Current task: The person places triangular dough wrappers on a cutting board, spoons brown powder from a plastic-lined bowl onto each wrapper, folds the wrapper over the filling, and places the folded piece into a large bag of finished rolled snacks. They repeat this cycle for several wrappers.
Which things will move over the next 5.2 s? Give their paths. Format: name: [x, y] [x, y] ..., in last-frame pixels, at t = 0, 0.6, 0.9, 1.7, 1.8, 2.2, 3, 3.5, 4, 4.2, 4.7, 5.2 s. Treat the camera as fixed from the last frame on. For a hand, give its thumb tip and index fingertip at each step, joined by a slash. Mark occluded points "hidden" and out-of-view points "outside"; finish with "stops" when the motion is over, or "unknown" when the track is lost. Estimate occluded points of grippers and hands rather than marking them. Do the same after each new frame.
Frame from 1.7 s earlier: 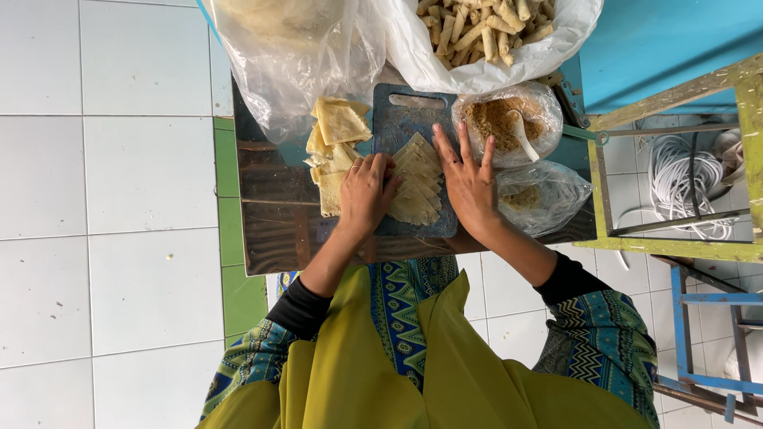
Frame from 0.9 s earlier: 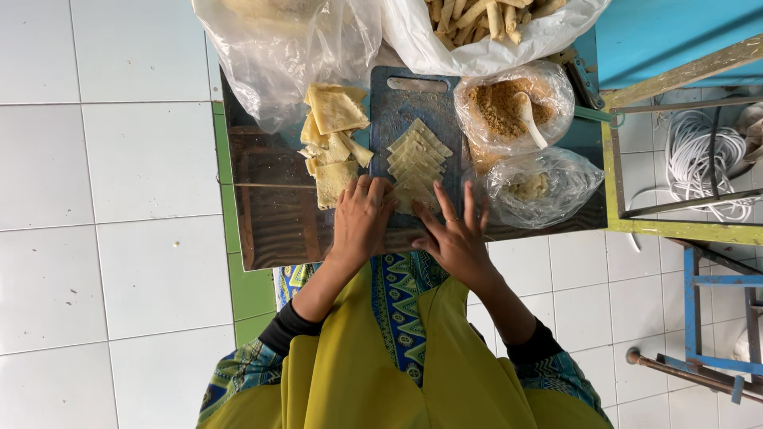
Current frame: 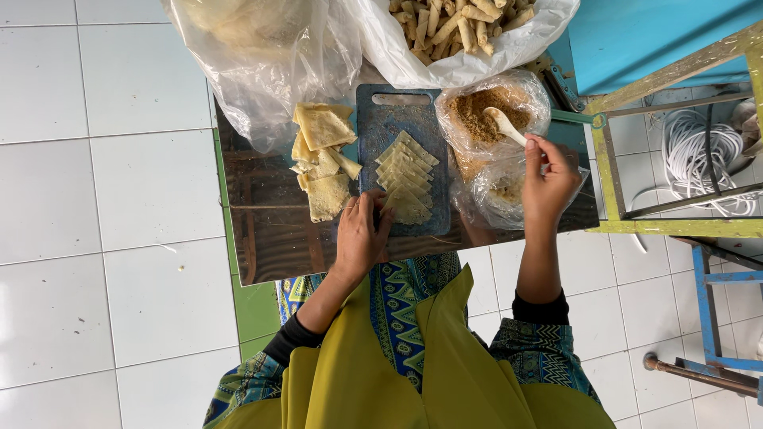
white plastic spoon: [508, 127] [453, 188] [421, 207] [518, 115] [505, 122] stops
triangular dough wrapper: [408, 207] [404, 207] [405, 205] [406, 205] [407, 205] [404, 205] [402, 216] [396, 223] [393, 221] [395, 225] [398, 218] [397, 212]
left hand: [391, 211]/[382, 197] [394, 218]/[381, 190] [388, 212]/[380, 190] [388, 211]/[381, 203] [390, 210]/[383, 203] [391, 227]/[391, 203] [379, 234]/[388, 219] [380, 236]/[384, 226] [383, 232]/[385, 222] [381, 241]/[386, 227] [388, 219]/[382, 216] [388, 212]/[378, 209]
right hand: [530, 142]/[530, 137] [489, 207]/[487, 197] [454, 222]/[452, 213] [524, 151]/[535, 136] [471, 170]/[478, 162] [421, 207]/[427, 202] [419, 214]/[427, 192] [397, 243]/[403, 211] [402, 226]/[400, 210] [409, 235]/[403, 225] [409, 219]/[408, 214] [408, 214]/[414, 206]

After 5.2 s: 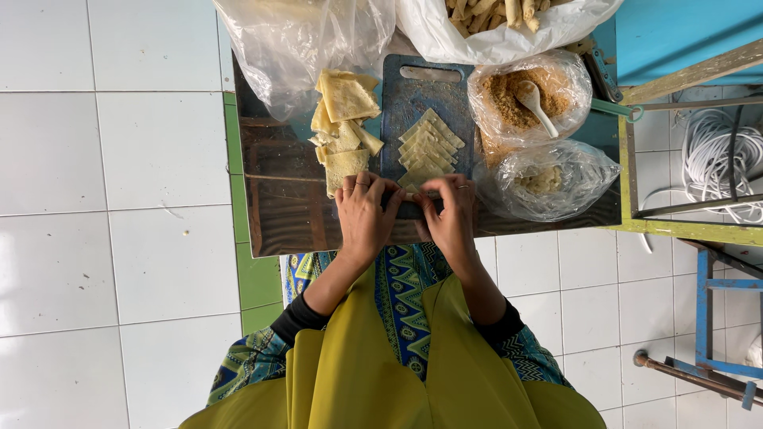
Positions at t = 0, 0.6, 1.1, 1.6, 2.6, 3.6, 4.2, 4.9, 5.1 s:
white plastic spoon: [535, 107] [535, 107] [535, 107] [535, 107] [535, 107] [539, 105] [433, 183] [476, 166] [559, 101]
triangular dough wrapper: [423, 172] [423, 172] [423, 172] [423, 172] [428, 180] [417, 195] [414, 197] [412, 196] [407, 202]
left hand: [401, 193]/[392, 188] [402, 188]/[390, 181] [406, 183]/[399, 173] [407, 188]/[412, 173] [413, 182]/[399, 172] [395, 192]/[388, 180] [387, 190]/[382, 170] [392, 194]/[385, 175] [386, 200]/[381, 181]
right hand: [421, 197]/[427, 189] [423, 189]/[424, 182] [429, 184]/[430, 162] [430, 190]/[430, 177] [580, 26]/[594, 12] [568, 109]/[566, 105] [463, 192]/[463, 184] [510, 188]/[508, 185] [575, 132]/[580, 116]

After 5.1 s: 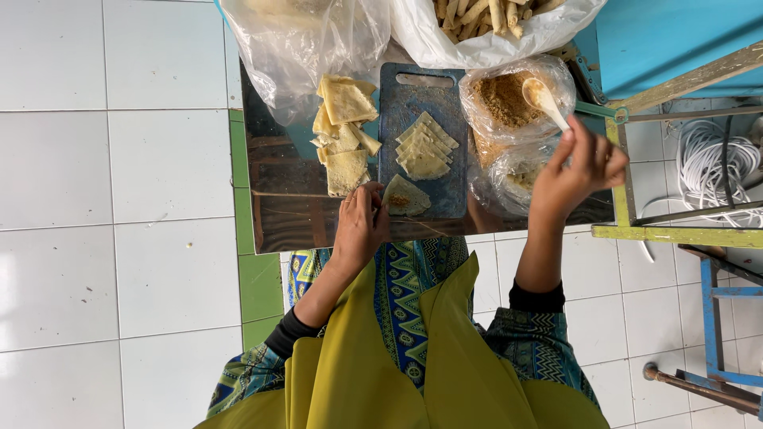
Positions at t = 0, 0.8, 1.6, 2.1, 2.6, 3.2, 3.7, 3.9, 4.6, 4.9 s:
white plastic spoon: [548, 106] [527, 106] stops
triangular dough wrapper: [422, 163] [422, 163] [422, 163] [422, 163] [422, 163] [422, 163] [422, 163] [422, 163] [420, 167] [455, 161]
left hand: [385, 206]/[380, 187] [388, 218]/[391, 200] [390, 210]/[395, 192] [395, 198]/[390, 193] [391, 201]/[389, 193] [390, 188]/[387, 184] [393, 199]/[382, 192] [386, 186]/[377, 175] [396, 166]/[393, 163] [397, 166]/[394, 162]
right hand: [566, 136]/[570, 121] [408, 212]/[421, 191] [409, 198]/[410, 188] [418, 199]/[413, 189] [414, 199]/[411, 190] [411, 192]/[408, 184] [416, 210]/[406, 198] [426, 208]/[413, 193] [418, 183]/[420, 174] [460, 153]/[460, 149]

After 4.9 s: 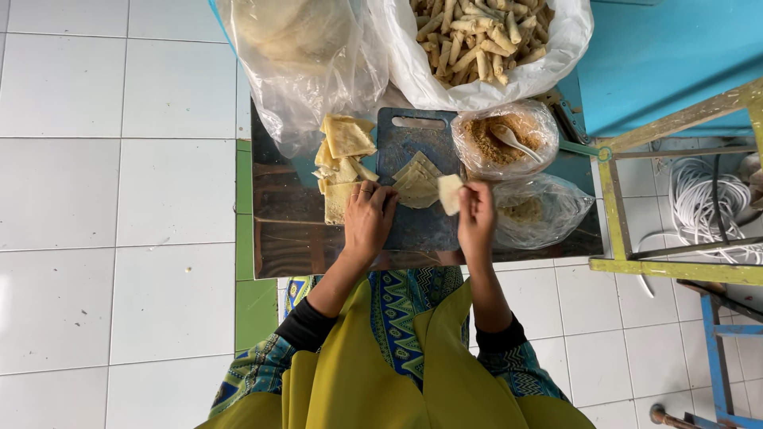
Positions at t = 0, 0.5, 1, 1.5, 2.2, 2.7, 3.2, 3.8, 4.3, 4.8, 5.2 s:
white plastic spoon: [515, 142] [512, 140] [506, 138] [523, 145] [434, 227] [429, 228] [429, 233] [514, 150] stops
triangular dough wrapper: [449, 193] [420, 224] [421, 225] [414, 227] [416, 227] [413, 231] [413, 231] [415, 232] [411, 232] [411, 233] [408, 227]
left hand: [395, 196]/[391, 193] [404, 217]/[389, 212] [407, 220]/[398, 208] [398, 226]/[394, 209] [399, 231]/[393, 211] [375, 220]/[361, 186] [262, 304]/[257, 292] [396, 233]/[387, 225] [397, 242]/[390, 224] [395, 248]/[398, 235] [398, 230]/[395, 225]
right hand: [456, 186]/[455, 182] [521, 149]/[533, 146] [524, 144]/[524, 136] [551, 152]/[550, 153] [462, 236]/[460, 233] [457, 245]/[456, 240] [458, 250]/[459, 248] [528, 169]/[536, 157] [422, 240]/[430, 236] [414, 256]/[418, 238] [415, 235]/[422, 225]

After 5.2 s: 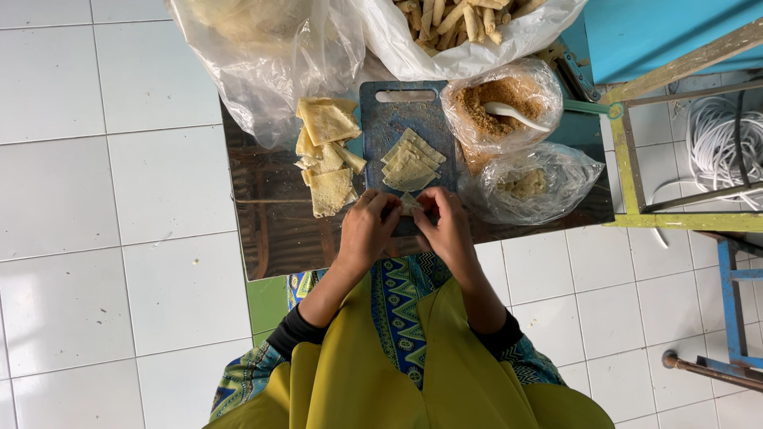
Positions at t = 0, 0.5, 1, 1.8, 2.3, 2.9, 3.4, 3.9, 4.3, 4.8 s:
white plastic spoon: [515, 114] [515, 114] [515, 114] [515, 114] [504, 101] [516, 104] [480, 144] [420, 190] [420, 197] [517, 106]
triangular dough wrapper: [408, 204] [407, 202] [406, 201] [406, 188] hidden hidden hidden hidden hidden hidden
triangular dough wrapper: [408, 173] [408, 173] [408, 173] [408, 173] [412, 168] [407, 190] [403, 196] stops
triangular dough wrapper: hidden hidden hidden hidden [420, 152] [422, 170] [418, 182] stops
left hand: [397, 209]/[394, 204] [399, 206]/[395, 201] [399, 208]/[396, 202] [403, 198]/[392, 183] [402, 171]/[388, 169] [392, 186]/[383, 170] [386, 188]/[384, 185] [388, 189]/[383, 176] stops
right hand: [416, 211]/[422, 201] [418, 205]/[418, 199] [422, 205]/[421, 196] [430, 197]/[417, 184] [508, 102]/[521, 99] [533, 104]/[531, 101] [503, 149]/[503, 147] [440, 193]/[436, 184] [441, 204]/[439, 197] [457, 154]/[469, 155]

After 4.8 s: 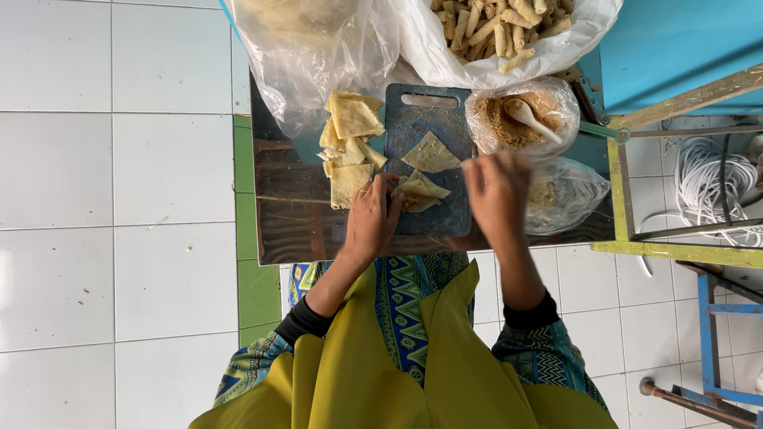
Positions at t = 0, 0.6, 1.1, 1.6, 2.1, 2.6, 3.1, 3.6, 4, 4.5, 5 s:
triangular dough wrapper: [415, 198] [415, 197] [409, 198] [399, 205] [400, 203] [401, 198] [399, 202] [401, 201] [400, 196] [399, 189] hidden
triangular dough wrapper: [430, 186] [429, 183] [458, 166] [465, 173] stops
left hand: [400, 193]/[395, 179] [399, 193]/[394, 180] [393, 199]/[389, 183] [386, 215]/[379, 196] [388, 218]/[390, 209] [394, 204]/[390, 199] [390, 217]/[390, 205] [393, 205]/[389, 202] [394, 194]/[386, 192] [392, 185]/[390, 183] [448, 182]/[431, 171]
right hand: [466, 164]/[477, 166] [438, 187]/[451, 169] [475, 165]/[478, 151] [416, 211]/[424, 206] [413, 222]/[419, 202] [408, 203]/[417, 188] [412, 214]/[412, 206] [415, 208]/[410, 200] [410, 200]/[414, 195] [415, 205]/[408, 186] [544, 62]/[552, 48]

